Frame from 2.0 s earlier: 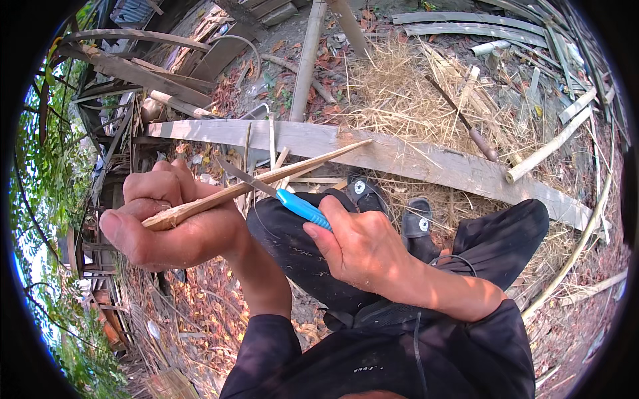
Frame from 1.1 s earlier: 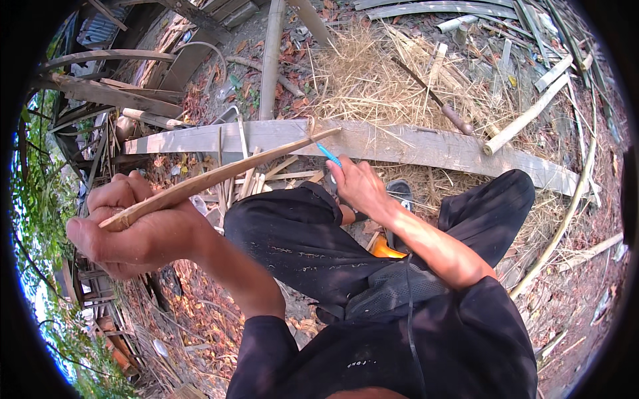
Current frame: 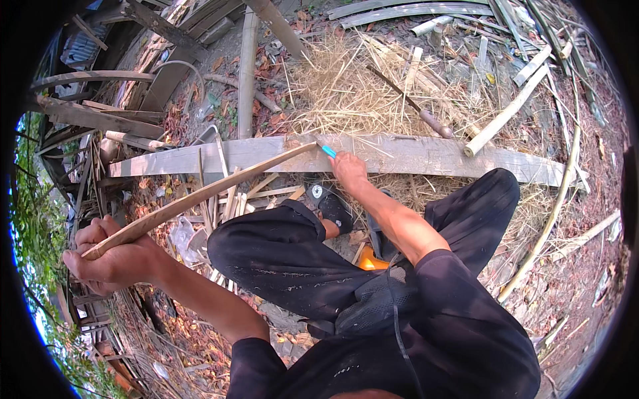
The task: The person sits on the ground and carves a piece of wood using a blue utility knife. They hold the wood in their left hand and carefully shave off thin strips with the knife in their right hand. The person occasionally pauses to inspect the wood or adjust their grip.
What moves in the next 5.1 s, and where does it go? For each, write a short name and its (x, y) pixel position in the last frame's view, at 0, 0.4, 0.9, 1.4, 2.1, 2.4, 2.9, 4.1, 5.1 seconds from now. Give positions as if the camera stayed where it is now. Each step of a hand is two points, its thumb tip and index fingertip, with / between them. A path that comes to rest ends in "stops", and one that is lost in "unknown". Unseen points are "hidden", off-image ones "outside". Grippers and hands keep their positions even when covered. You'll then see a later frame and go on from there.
long bamboo strip: (203, 194) (191, 214) (185, 209) (166, 228) (166, 222) (170, 223) (167, 220) (192, 217) (205, 226)
blue utility knife: (326, 150) (301, 156) (333, 161) (214, 220) (219, 219) (342, 196) (189, 236) (375, 170) (233, 222)
left hand: (65, 256)/(98, 252) (80, 265)/(108, 264) (73, 247)/(103, 248) (69, 266)/(106, 256) (62, 256)/(109, 232) (63, 264)/(102, 237) (66, 270)/(111, 239) (68, 255)/(106, 234) (74, 287)/(124, 258)
right hand: (328, 161)/(342, 165) (307, 161)/(323, 172) (336, 168)/(345, 175) (236, 254)/(258, 243) (240, 253)/(255, 243) (333, 201)/(347, 207) (217, 276)/(247, 271) (379, 180)/(386, 192) (257, 255)/(286, 249)

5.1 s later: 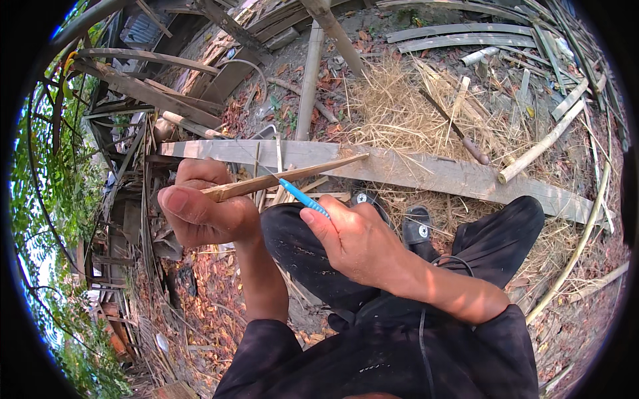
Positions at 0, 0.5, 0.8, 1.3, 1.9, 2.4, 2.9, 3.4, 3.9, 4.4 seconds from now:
long bamboo strip: (285, 177) (275, 186) (269, 181) (253, 205) (271, 207) (266, 198) (263, 182) (262, 182) (275, 179) (260, 175)
blue utility knife: (295, 192) (409, 193) (291, 196) (303, 213) (285, 232) (297, 200) (346, 185) (351, 189) (312, 175) (404, 192)
left hand: (158, 194)/(205, 192) (157, 211)/(195, 211) (157, 194)/(198, 195) (167, 217)/(202, 210) (197, 221)/(214, 214) (185, 214)/(206, 211) (163, 201)/(190, 204) (181, 177)/(206, 178) (180, 168)/(205, 168) (153, 177)/(175, 176)
right hand: (310, 218)/(332, 222) (413, 205)/(420, 218) (302, 226)/(320, 222) (309, 229)/(329, 230) (295, 256)/(321, 268) (306, 222)/(327, 232) (353, 198)/(364, 216) (351, 201)/(361, 199) (322, 186)/(332, 204) (408, 195)/(417, 204)

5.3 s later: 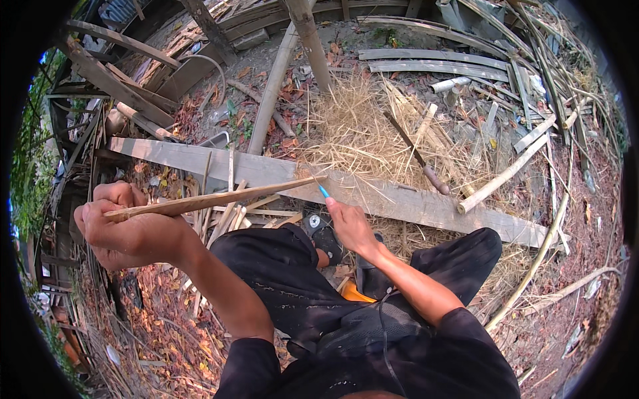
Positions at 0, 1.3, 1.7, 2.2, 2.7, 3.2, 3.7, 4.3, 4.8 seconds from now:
long bamboo strip: (220, 199) (223, 221) (219, 213) (233, 238) (243, 240) (251, 244) (244, 227) (254, 240) (236, 225)
blue utility knife: (323, 192) (317, 200) (338, 201) (300, 222) (356, 239) (327, 207) (295, 224) (339, 206) (350, 214)
left hand: (87, 198)/(120, 216) (97, 253)/(121, 244) (91, 213)/(115, 223) (113, 261)/(138, 254) (110, 198)/(144, 203) (121, 234)/(160, 237) (115, 256)/(143, 251) (128, 243)/(160, 249) (104, 228)/(135, 238)
right hand: (331, 200)/(335, 217) (319, 207)/(329, 216) (346, 212)/(350, 224) (307, 236)/(316, 238) (359, 244)/(366, 250) (334, 222)/(341, 232) (309, 244)/(321, 254) (350, 222)/(351, 238) (353, 218)/(360, 229)

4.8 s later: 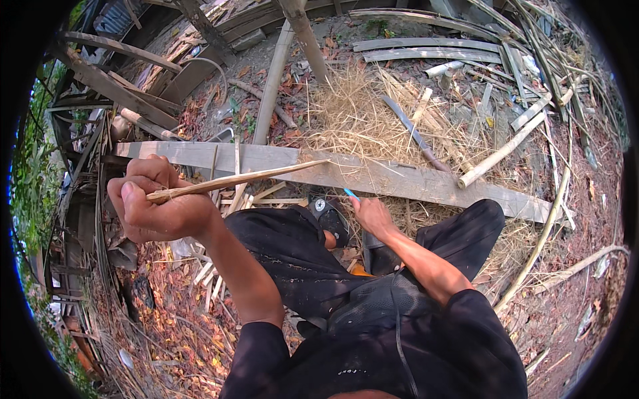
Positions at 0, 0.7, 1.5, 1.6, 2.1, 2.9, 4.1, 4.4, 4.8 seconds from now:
long bamboo strip: (240, 179) (238, 175) (240, 167) (232, 172) (224, 177) (222, 171) (237, 118) (225, 142) (225, 144)
blue utility knife: (349, 194) (315, 185) (309, 167) (316, 175) (323, 178) (332, 177) (343, 174) (329, 162) (344, 178)
left hand: (126, 182)/(151, 195) (116, 189)/(137, 197) (120, 161)/(144, 173) (114, 178)/(134, 186) (106, 200)/(127, 196) (115, 171)/(136, 185) (137, 71)/(159, 72) (117, 115)/(136, 137) (113, 125)/(135, 136)
right hand: (352, 196)/(361, 209) (319, 193)/(328, 198) (315, 176)/(325, 192) (323, 182)/(333, 195) (329, 186)/(336, 200) (337, 183)/(346, 194) (346, 183)/(353, 184) (334, 177)/(342, 183) (346, 185)/(352, 189)

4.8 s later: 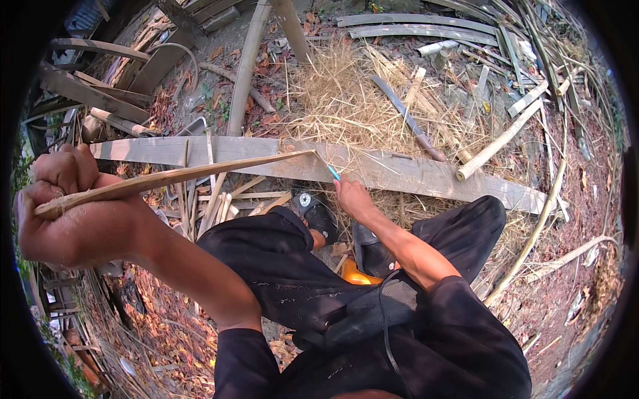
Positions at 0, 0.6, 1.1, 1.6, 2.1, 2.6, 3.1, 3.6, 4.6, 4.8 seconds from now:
long bamboo strip: (177, 176) (174, 186) (174, 188) (166, 197) (166, 198) (170, 185) (171, 188) (177, 176) (174, 172) (173, 177)
blue utility knife: (332, 172) (308, 169) (327, 173) (311, 156) (297, 156) (322, 167) (320, 162) (323, 157) (320, 152) (313, 151)
left hand: (27, 195)/(55, 197) (33, 224)/(55, 216) (35, 217)/(59, 221) (43, 228)/(64, 233) (39, 225)/(59, 231) (34, 212)/(61, 203) (34, 214)/(61, 202) (39, 195)/(57, 181) (38, 190)/(51, 177) (43, 200)/(54, 187)
right hand: (335, 180)/(343, 183) (317, 184)/(323, 189) (333, 182)/(340, 188) (319, 172)/(326, 178) (305, 170)/(309, 177) (327, 176)/(336, 183) (323, 169)/(334, 175) (324, 164)/(332, 172) (324, 157)/(331, 161) (319, 162)/(328, 169)

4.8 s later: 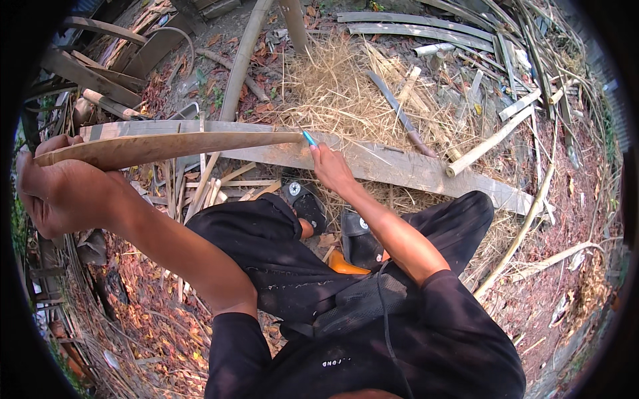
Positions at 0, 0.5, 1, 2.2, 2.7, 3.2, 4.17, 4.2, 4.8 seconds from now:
long bamboo strip: (172, 145) (175, 150) (180, 153) (199, 164) (203, 163) (199, 169) (217, 220) (217, 225) (203, 202)
blue utility knife: (309, 139) (323, 139) (336, 155) (315, 151) (303, 145) (310, 144) (266, 195) (264, 197) (308, 170)
left hand: (33, 157)/(46, 146) (33, 167)/(44, 156) (31, 176)/(54, 166) unknown
right hand: (314, 150)/(322, 157) (326, 145)/(323, 160) (343, 172)/(344, 178) (320, 157)/(327, 161) (308, 156)/(314, 161) (314, 153)/(321, 157) (278, 226)/(290, 210) (280, 226)/(292, 211) (322, 191)/(327, 196)

